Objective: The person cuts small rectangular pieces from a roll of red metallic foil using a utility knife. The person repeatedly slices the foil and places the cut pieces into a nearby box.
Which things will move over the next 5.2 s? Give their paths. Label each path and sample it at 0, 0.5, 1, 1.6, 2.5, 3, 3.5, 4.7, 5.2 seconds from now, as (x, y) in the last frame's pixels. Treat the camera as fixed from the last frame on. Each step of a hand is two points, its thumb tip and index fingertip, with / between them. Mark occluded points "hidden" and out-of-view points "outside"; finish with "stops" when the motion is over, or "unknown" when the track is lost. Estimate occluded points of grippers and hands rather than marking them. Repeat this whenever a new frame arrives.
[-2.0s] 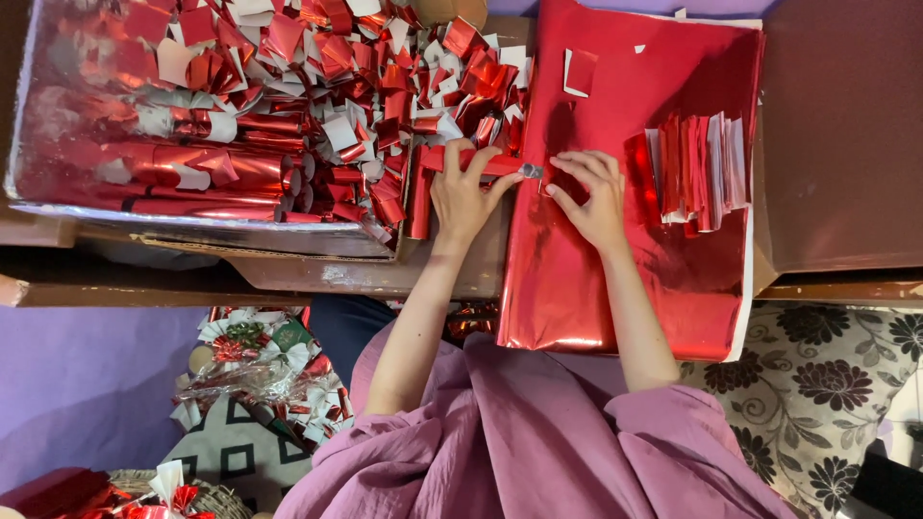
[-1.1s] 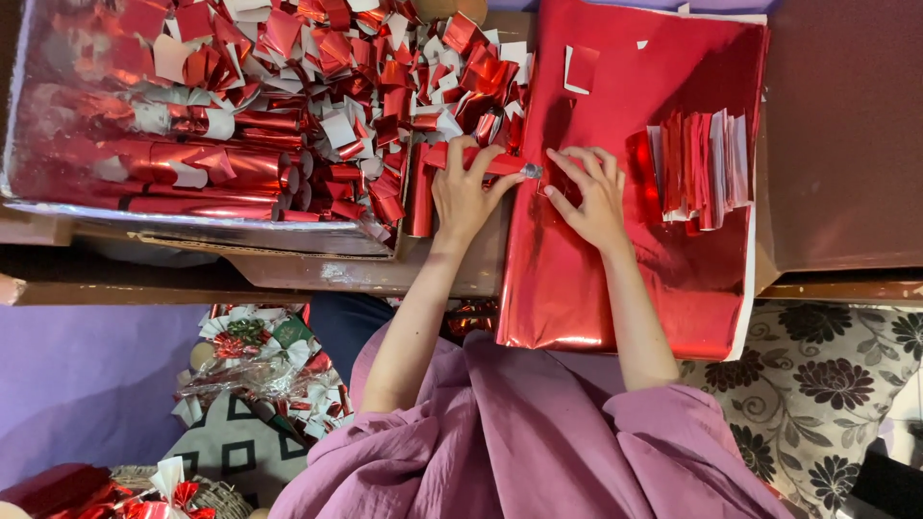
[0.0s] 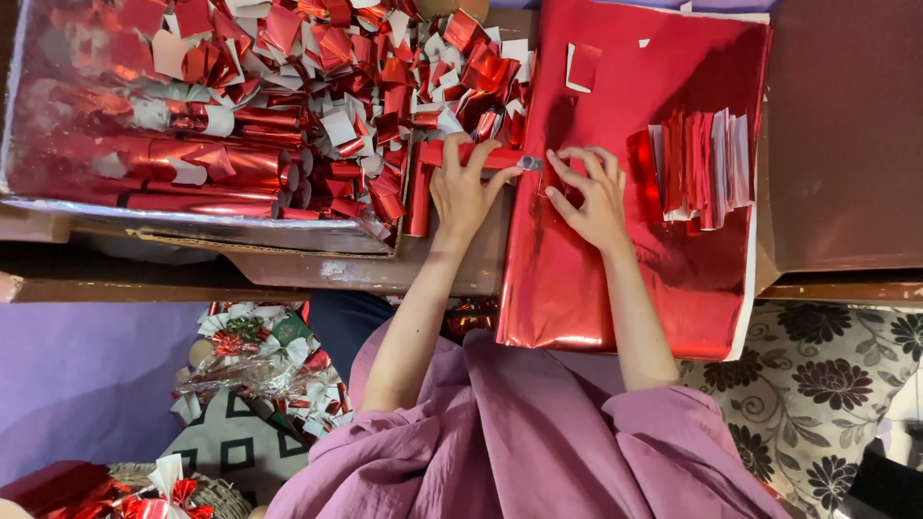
red utility knife: (485, 157) (484, 154) (484, 152) (488, 153) (479, 139) (479, 134) (484, 131) (484, 129) (489, 137)
short folded red foil strip: (551, 174) (551, 174) (552, 172) (553, 174) (557, 178) (562, 176) (571, 160) (596, 100) hidden
left hand: (520, 170)/(496, 145) (517, 166)/(499, 141) (514, 163)/(497, 138) (512, 164)/(501, 135) (488, 149)/(475, 128) (485, 147)/(473, 126) (485, 145)/(471, 124) (485, 141)/(471, 121) (495, 148)/(481, 128)
right hand: (549, 192)/(546, 156) (549, 193)/(547, 156) (549, 191)/(547, 155) (546, 190)/(547, 156) (544, 201)/(562, 158) (550, 202)/(567, 155) (559, 178)/(581, 129) (575, 105)/(584, 86) (678, 176)/(694, 170)

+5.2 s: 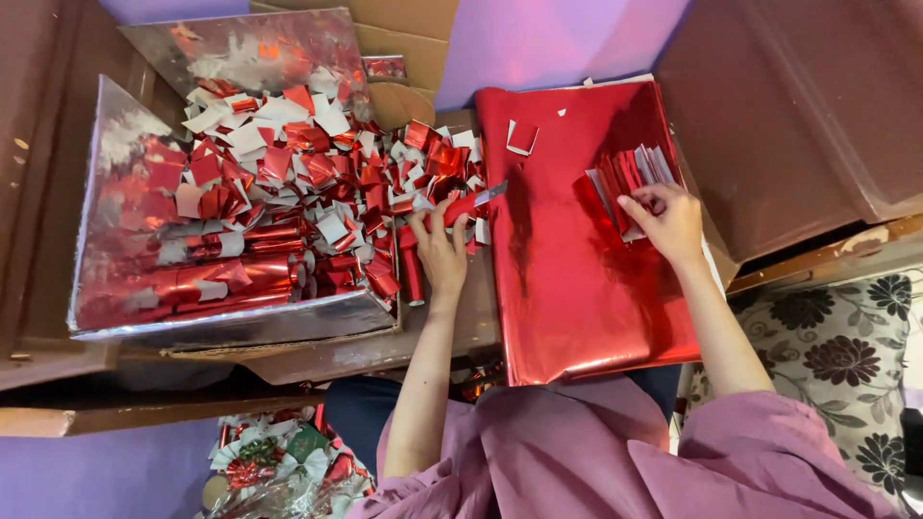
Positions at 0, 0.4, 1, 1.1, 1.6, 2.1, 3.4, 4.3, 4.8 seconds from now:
red utility knife: (459, 208) (461, 210) (461, 208) (461, 208) (459, 206) (464, 215) (488, 223) stops
long folded red foil strip: (632, 179) (629, 176) (643, 153) (657, 151) (524, 223) (527, 224) (539, 217) stops
left hand: (466, 215)/(450, 202) (469, 217)/(453, 203) (467, 216)/(453, 202) (466, 215)/(452, 203) (462, 217)/(449, 202) (477, 220)/(454, 205) (501, 231)/(490, 212) stops
right hand: (623, 202)/(633, 195) (632, 197)/(650, 192) (664, 172)/(666, 175) (680, 166)/(680, 169) (539, 245)/(542, 241) (546, 242)/(540, 234) (548, 237)/(559, 221) (550, 226)/(552, 220) (553, 228)/(553, 219)

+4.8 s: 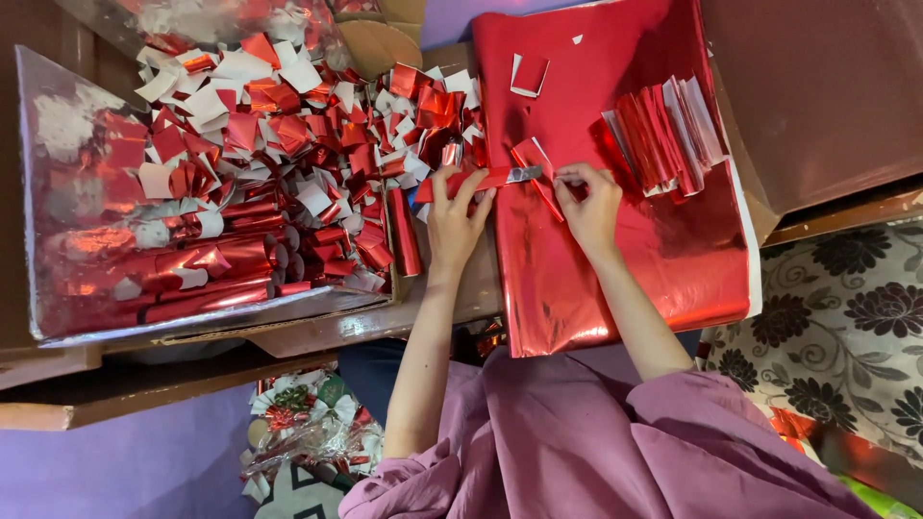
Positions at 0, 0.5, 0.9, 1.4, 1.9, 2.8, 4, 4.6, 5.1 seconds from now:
red utility knife: (480, 180) (476, 178) (479, 178) (481, 179) (484, 180) (485, 180) (454, 167) (472, 175) (475, 181)
long folded red foil strip: (539, 174) (542, 174) (542, 175) (542, 175) (544, 174) (548, 176) (545, 176) (528, 195) (526, 198)
left hand: (492, 190)/(484, 175) (489, 189)/(481, 173) (491, 189)/(484, 173) (492, 190)/(486, 174) (494, 190)/(489, 175) (497, 190)/(491, 175) (456, 180)/(461, 167) (496, 194)/(484, 182) (488, 189)/(482, 187)

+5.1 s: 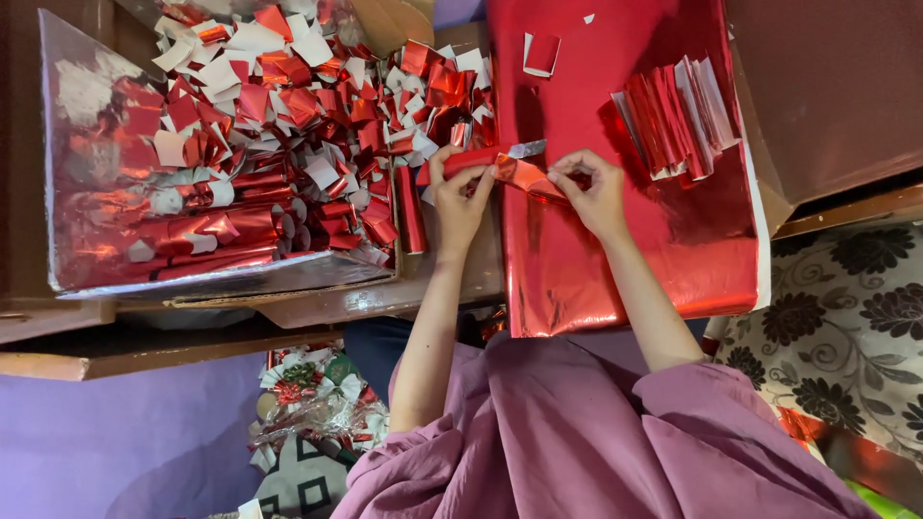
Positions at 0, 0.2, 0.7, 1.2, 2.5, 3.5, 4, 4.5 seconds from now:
long folded red foil strip: (531, 177) (530, 176) (546, 164) (548, 158) stops
left hand: (493, 167)/(487, 165) (494, 165)/(489, 166) (505, 173)/(479, 163) (509, 177)/(497, 167) (510, 169)/(498, 157) (503, 160)/(493, 151) stops
right hand: (549, 175)/(555, 167) (547, 176)/(551, 169) (569, 164)/(566, 164) (569, 169)/(558, 173) (558, 168)/(543, 164) stops

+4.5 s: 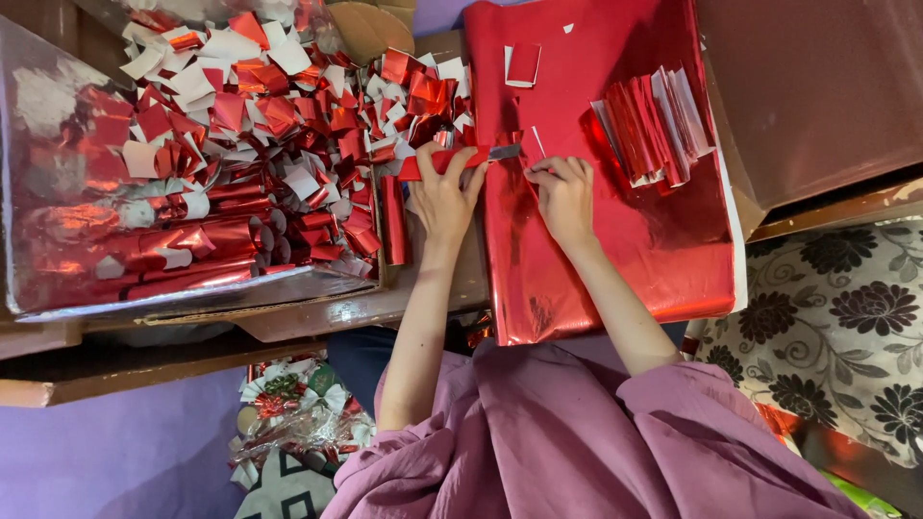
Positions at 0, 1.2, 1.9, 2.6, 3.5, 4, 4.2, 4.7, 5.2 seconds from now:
red utility knife: (459, 159) (457, 158) (460, 174) (465, 190) (463, 178) (481, 154) (494, 139) (463, 150) (459, 161)
left hand: (484, 164)/(473, 153) (483, 165)/(470, 153) (486, 181)/(475, 170) (492, 199)/(482, 186) (460, 189)/(450, 188) (492, 137)/(494, 128) (505, 115)/(505, 109) (474, 141)/(458, 140) (473, 154)/(458, 156)
right hand: (539, 176)/(528, 176) (547, 182)/(527, 176) (545, 177)/(530, 169) (548, 174)/(530, 169) (531, 186)/(528, 171) (525, 189)/(527, 166) (530, 183)/(527, 168) stops

